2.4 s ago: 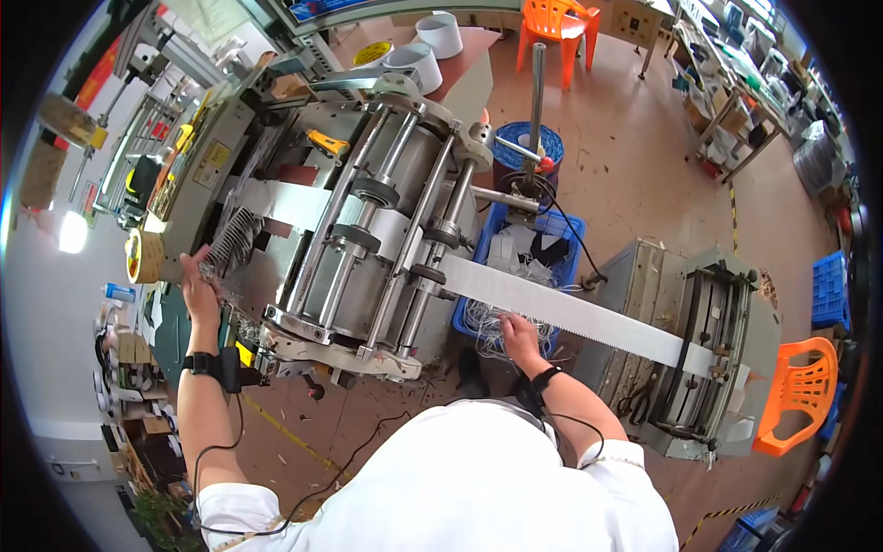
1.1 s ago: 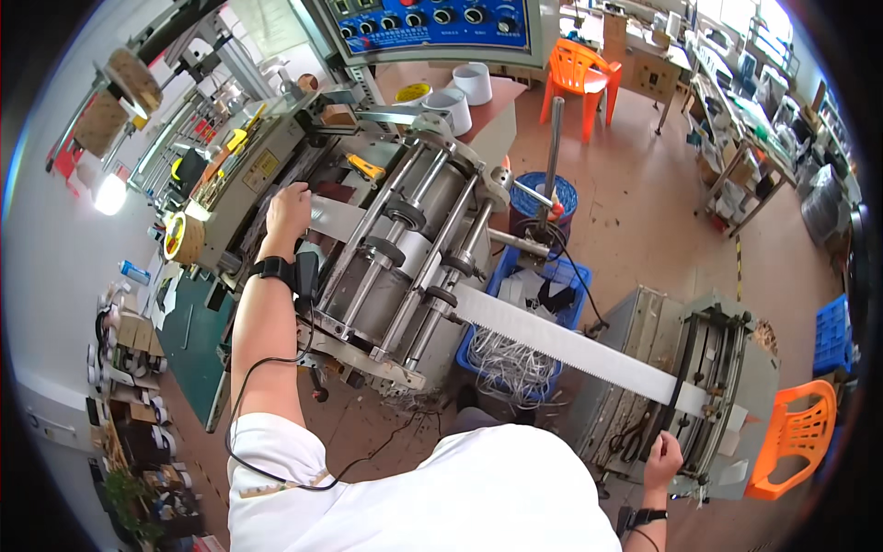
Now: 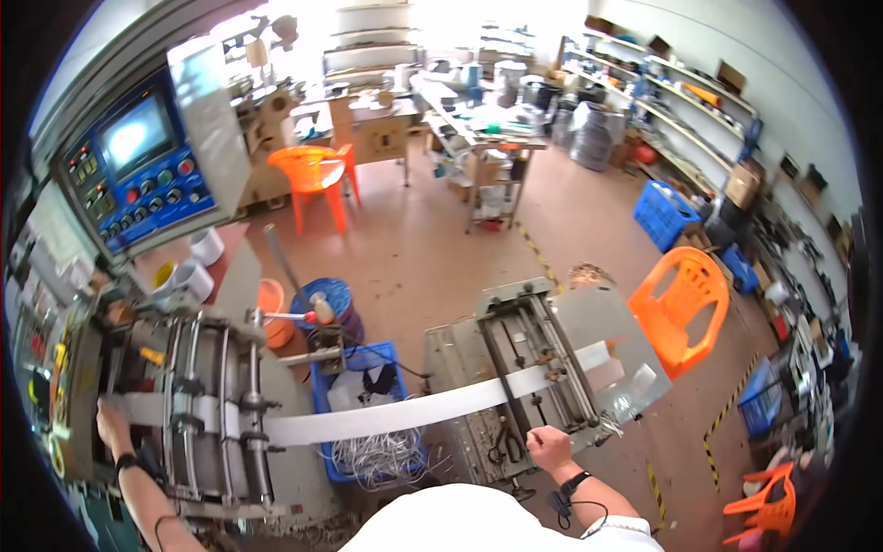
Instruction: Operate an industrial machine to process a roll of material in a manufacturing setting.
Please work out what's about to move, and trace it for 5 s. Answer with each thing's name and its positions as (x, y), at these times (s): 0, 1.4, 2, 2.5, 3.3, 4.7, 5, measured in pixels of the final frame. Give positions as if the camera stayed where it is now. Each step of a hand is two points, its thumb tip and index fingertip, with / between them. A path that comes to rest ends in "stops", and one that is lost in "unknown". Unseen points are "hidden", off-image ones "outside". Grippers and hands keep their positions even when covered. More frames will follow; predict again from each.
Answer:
left hand: (107, 407)/(105, 404) (103, 401)/(105, 404) (93, 395)/(95, 400) (98, 397)/(94, 394) (111, 404)/(115, 402) (111, 438)/(109, 439) (114, 419)/(112, 422)

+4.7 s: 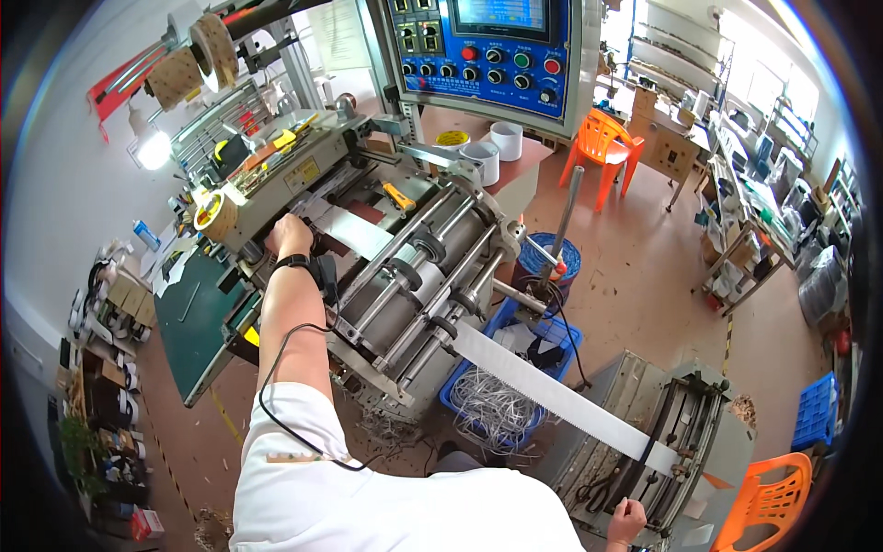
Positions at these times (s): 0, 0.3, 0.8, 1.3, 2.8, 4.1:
bunch of thin grey-white trim scraps: (309, 221) (316, 208) (325, 211) (334, 217) (345, 218) (328, 209)
left hand: (299, 228)/(296, 227) (316, 217)/(310, 217) (326, 211)/(315, 212) (338, 208)/(320, 215) (354, 209)/(341, 214) (334, 212)/(317, 212)

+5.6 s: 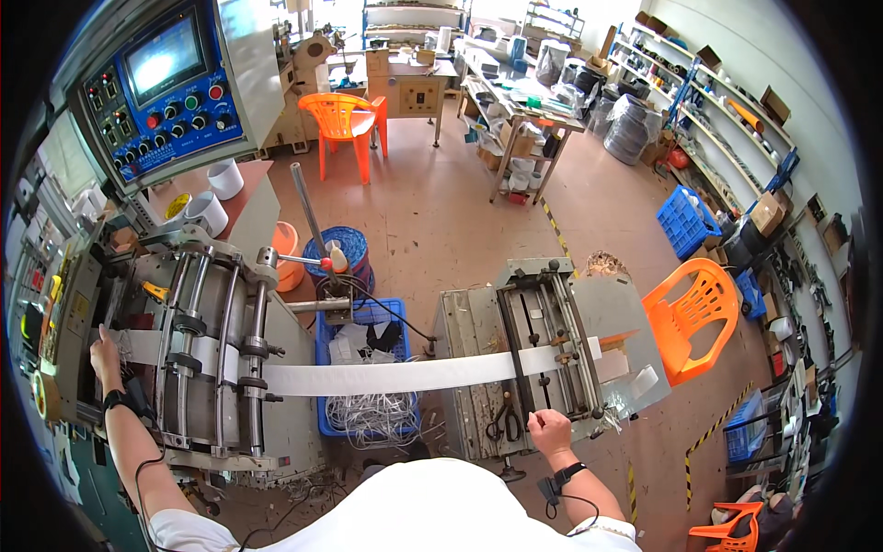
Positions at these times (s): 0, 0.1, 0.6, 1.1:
bunch of thin grey-white trim scraps: (120, 344) (120, 343) (111, 350) (123, 367)
left hand: (102, 326)/(104, 341) (102, 324)/(102, 338) (93, 345)/(90, 344) (99, 362)/(96, 358)

